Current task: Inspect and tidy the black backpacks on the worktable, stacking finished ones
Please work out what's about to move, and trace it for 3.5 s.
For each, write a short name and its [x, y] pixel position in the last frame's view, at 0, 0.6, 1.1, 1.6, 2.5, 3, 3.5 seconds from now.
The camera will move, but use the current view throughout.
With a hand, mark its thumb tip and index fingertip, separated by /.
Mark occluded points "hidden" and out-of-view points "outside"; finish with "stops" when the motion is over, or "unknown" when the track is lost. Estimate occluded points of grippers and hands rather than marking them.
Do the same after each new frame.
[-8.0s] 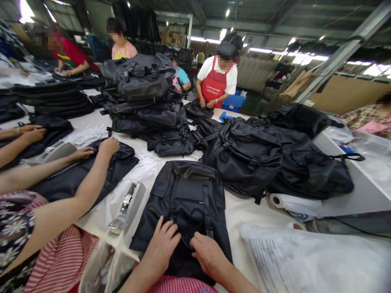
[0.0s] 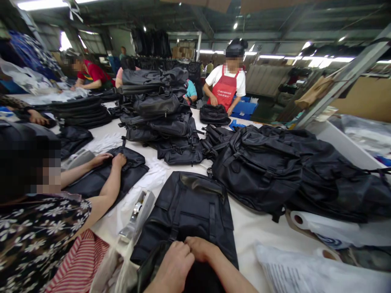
black backpack with buckled flap: [189, 230] [191, 231] [189, 228] [192, 211] [191, 208] [187, 211] [191, 216]
left hand: [186, 264]/[193, 262] [158, 260]/[157, 253] [174, 241]/[179, 221] [183, 219]/[186, 202] [159, 229]/[158, 215] [162, 232]/[162, 217] [160, 237]/[158, 221]
right hand: [189, 257]/[183, 258] [183, 257]/[179, 249] [202, 231]/[204, 216] [201, 218]/[204, 203] unknown

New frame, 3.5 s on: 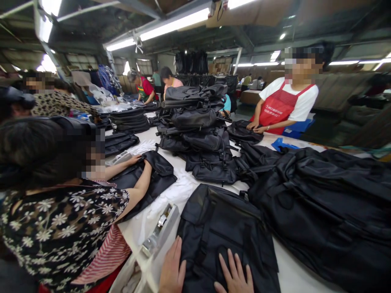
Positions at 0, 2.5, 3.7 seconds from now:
black backpack with buckled flap: [219, 248] [219, 266] outside
right hand: [215, 281]/[219, 257] outside/[274, 269] outside

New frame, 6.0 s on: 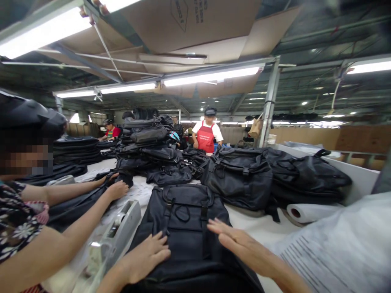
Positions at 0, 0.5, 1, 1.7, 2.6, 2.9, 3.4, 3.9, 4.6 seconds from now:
black backpack with buckled flap: [186, 240] [185, 240] [186, 231] [181, 233] [187, 235] [188, 236] [190, 232] [182, 226] [185, 234]
left hand: [166, 251]/[172, 241] [164, 233]/[161, 248] [166, 203]/[164, 195] [178, 216]/[186, 214] [199, 204]/[205, 199] [199, 198]/[205, 195] [210, 215]/[208, 204] [211, 219]/[208, 205] unknown
right hand: [220, 243]/[211, 236] [211, 248]/[224, 267] unknown

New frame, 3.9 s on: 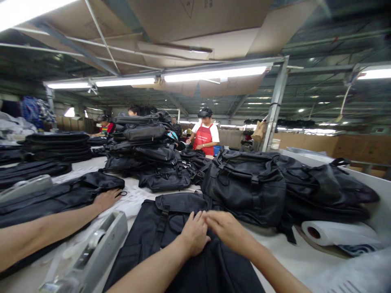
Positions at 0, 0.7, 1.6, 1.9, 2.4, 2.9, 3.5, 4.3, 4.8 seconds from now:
black backpack with buckled flap: [178, 251] [181, 258] [182, 262] [181, 257] [178, 261] [179, 257] [179, 258] [180, 270] outside
right hand: [206, 219]/[199, 222] [161, 218]/[161, 208] [175, 221]/[164, 210] [174, 221]/[163, 210] [210, 210]/[203, 209] [205, 214]/[198, 213] [203, 216]/[200, 217] [189, 281]/[185, 258] outside

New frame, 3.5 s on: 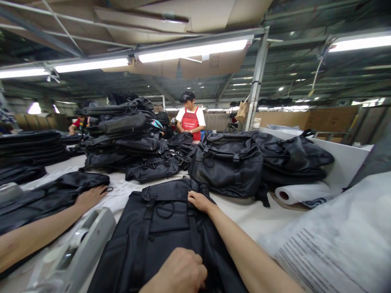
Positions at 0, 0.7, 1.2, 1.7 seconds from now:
black backpack with buckled flap: [168, 240] [165, 252] [162, 277] [157, 257]
left hand: [202, 290]/[198, 288] [143, 275]/[151, 263] outside [139, 259]/[147, 239]
right hand: [190, 200]/[188, 201] [174, 259]/[171, 240] outside [163, 250]/[154, 243]

